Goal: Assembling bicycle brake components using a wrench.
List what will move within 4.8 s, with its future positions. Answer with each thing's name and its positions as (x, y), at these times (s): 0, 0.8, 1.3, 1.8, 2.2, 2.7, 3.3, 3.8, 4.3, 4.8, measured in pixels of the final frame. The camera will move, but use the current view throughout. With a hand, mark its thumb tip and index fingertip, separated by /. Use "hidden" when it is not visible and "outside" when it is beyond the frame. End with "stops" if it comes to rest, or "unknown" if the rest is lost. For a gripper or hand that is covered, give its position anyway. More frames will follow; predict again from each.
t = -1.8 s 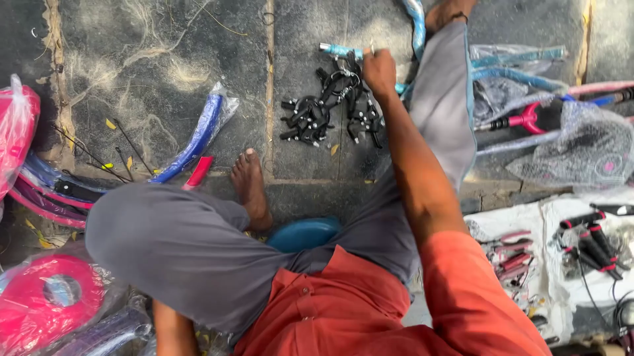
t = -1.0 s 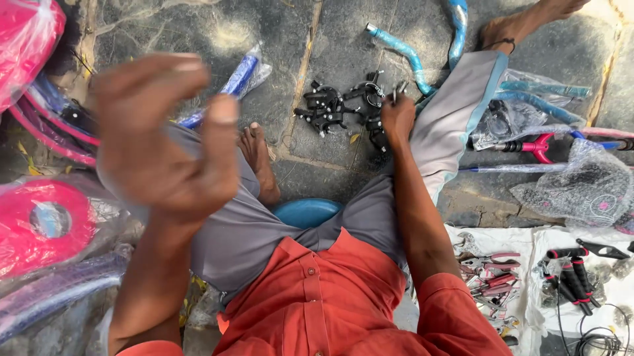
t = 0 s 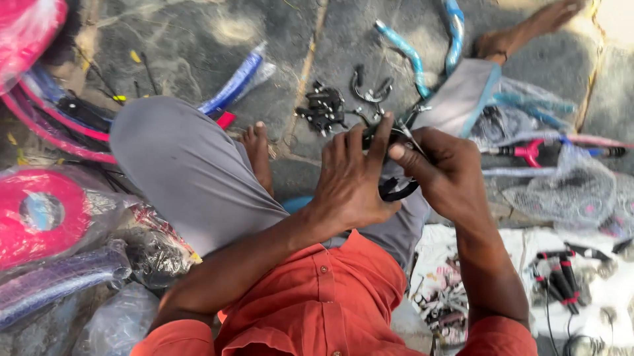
black brake caliper with long silver bolt: (394, 163) (341, 175) (347, 191) (353, 196) (354, 197) (354, 202) stops
small silver wrench: (410, 138) (392, 212) (408, 193) (408, 200) (410, 199) (399, 196) (407, 197) (415, 196) (402, 187) (401, 188)
left hand: (397, 209)/(384, 116) (339, 202)/(347, 181) (342, 221)/(353, 190) (345, 230)/(357, 197) (346, 231)/(359, 196) (350, 237)/(360, 203) (348, 237)/(359, 203) (347, 238)/(358, 204) (355, 238)/(356, 197) (352, 233)/(365, 210)
right hand: (398, 144)/(405, 156) (385, 195)/(383, 180) (392, 187)/(383, 172) (387, 187)/(394, 184) (393, 192)/(392, 183) (384, 182)/(392, 185) (385, 183)/(398, 204) (394, 182)/(394, 197) (381, 176)/(385, 177) (388, 179)/(399, 179)

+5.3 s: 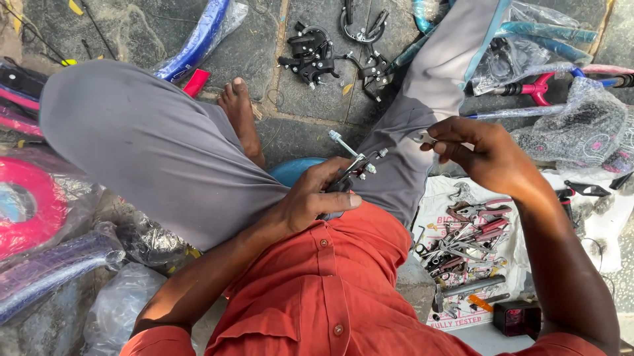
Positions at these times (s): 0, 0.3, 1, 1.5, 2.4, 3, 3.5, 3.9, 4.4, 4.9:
black brake caliper with long silver bolt: (352, 170) (358, 173) (355, 177) (359, 184) (358, 180) (366, 185) (371, 192) (364, 185) (370, 190) (364, 188)
small silver wrench: (430, 139) (435, 134) (436, 143) (407, 159) (409, 162) (406, 174) (406, 184) (416, 154) (408, 182) (397, 182)
left hand: (357, 200)/(367, 173) (362, 202)/(366, 183) (361, 207)/(367, 180) (360, 217)/(369, 185) (360, 220)/(370, 174) (367, 226)/(379, 180) (368, 232)/(378, 180) (363, 225)/(373, 180) (366, 233)/(380, 186) (364, 228)/(376, 187)
right hand: (437, 155)/(427, 138) (410, 165)/(388, 163) (433, 154)/(409, 149) (393, 173)/(389, 168) (413, 168)/(406, 159) (420, 176)/(408, 174) (398, 188)/(396, 180) (419, 180)/(399, 171) (410, 185)/(407, 177) (406, 188)/(391, 173)

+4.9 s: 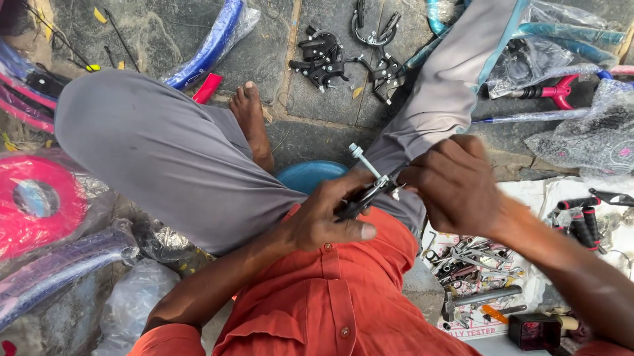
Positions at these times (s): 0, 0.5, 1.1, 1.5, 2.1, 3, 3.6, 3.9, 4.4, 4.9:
small silver wrench: (406, 185) (439, 163) (442, 168) (406, 186) (407, 189) (424, 168) (399, 198) (436, 178) (420, 200) (433, 166)
left hand: (372, 231)/(385, 189) (368, 226)/(382, 186) (370, 227)/(385, 190) (368, 232)/(387, 191) (373, 232)/(388, 189) (365, 231)/(378, 191) (362, 232)/(383, 195) (363, 230)/(380, 202) (368, 223)/(376, 183) (378, 221)/(370, 166)
right hand: (416, 191)/(401, 176) (420, 181)/(401, 170) (420, 184)/(405, 171) (414, 181)/(413, 175) (405, 191)/(402, 182) (429, 172)/(427, 165) (400, 200)/(402, 195) (455, 173)/(431, 167) (396, 207)/(393, 179) (426, 194)/(397, 170)

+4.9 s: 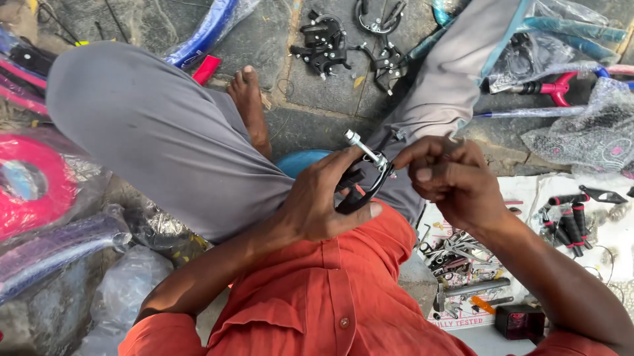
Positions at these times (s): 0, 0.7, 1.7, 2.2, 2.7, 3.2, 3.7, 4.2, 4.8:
black brake caliper with long silver bolt: (369, 178) (346, 156) (337, 149) (355, 176) (356, 188) (355, 177) stops
small silver wrench: (436, 160) (434, 149) (400, 174) (393, 165) (415, 159) (406, 169) (377, 189) (400, 171) (384, 183)
left hand: (379, 216)/(371, 159) (360, 185)/(356, 142) (352, 187)/(341, 163) (365, 208)/(362, 173) (365, 222)/(370, 183) (373, 215)/(371, 171) (372, 210)/(371, 157) (369, 214)/(367, 163) (369, 214)/(371, 167)
right hand: (428, 189)/(399, 164) (405, 167)/(412, 168) (403, 187)/(396, 172) (408, 169)/(394, 151) (415, 173)/(393, 166) (390, 164)/(382, 185) (367, 212)/(369, 193) (383, 175)/(380, 174) (366, 188)/(382, 170)

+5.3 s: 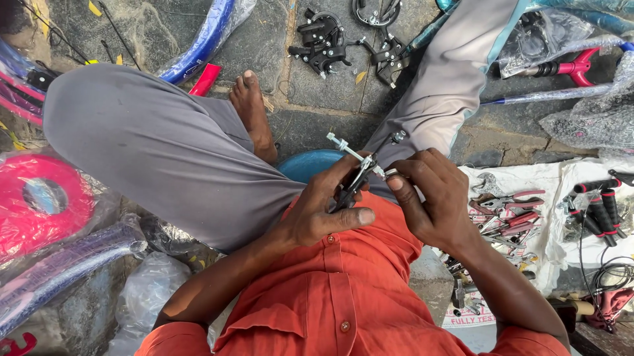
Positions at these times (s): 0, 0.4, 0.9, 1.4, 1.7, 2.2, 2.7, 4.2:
black brake caliper with long silver bolt: (359, 177) (366, 184) (350, 161) (384, 188) (366, 173) (331, 164) (337, 160) (321, 174)
small silver wrench: (398, 175) (397, 182) (405, 158) (446, 162) (402, 129) (391, 128) (360, 167) (365, 193)
left hand: (367, 217)/(374, 162) (376, 229)/(378, 159) (368, 225)/(371, 137) (313, 144)/(320, 124) (360, 154)/(375, 181) (329, 138)/(347, 148) (356, 173)/(344, 127) (343, 209)/(360, 167)
right hand: (394, 175)/(396, 170) (393, 189)/(391, 196) (419, 145)/(396, 158) (426, 179)/(405, 171) (379, 157)/(378, 151) (395, 134)/(383, 120) (370, 173)/(366, 170) (399, 207)/(368, 185)

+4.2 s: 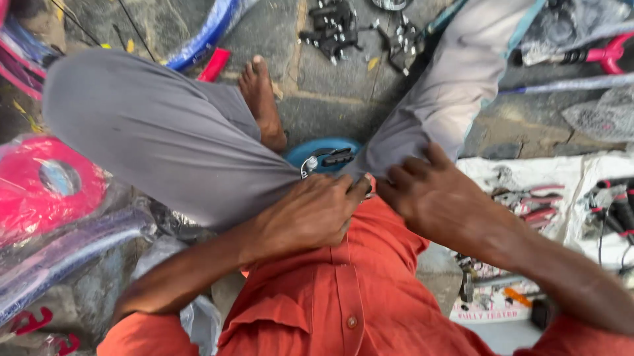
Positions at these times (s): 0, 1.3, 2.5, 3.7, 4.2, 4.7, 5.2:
black brake caliper with long silver bolt: (329, 168) (352, 196) (348, 198) (348, 202) (346, 199) (358, 203) (360, 202)
small silver wrench: (374, 188) (372, 180) (377, 193) (380, 187) (377, 192) (378, 193) (389, 206)
left hand: (351, 204)/(369, 161) (341, 164)/(358, 179) (343, 162)/(366, 183) (347, 164)/(370, 187) (340, 168)/(364, 185) (357, 170)/(372, 195) (353, 171)/(369, 194)
right hand: (409, 204)/(378, 180) (363, 201)/(370, 185) (361, 199)/(372, 188) (401, 177)/(387, 171) (397, 200)/(385, 188) (390, 187)/(390, 183) (394, 202)/(400, 202)

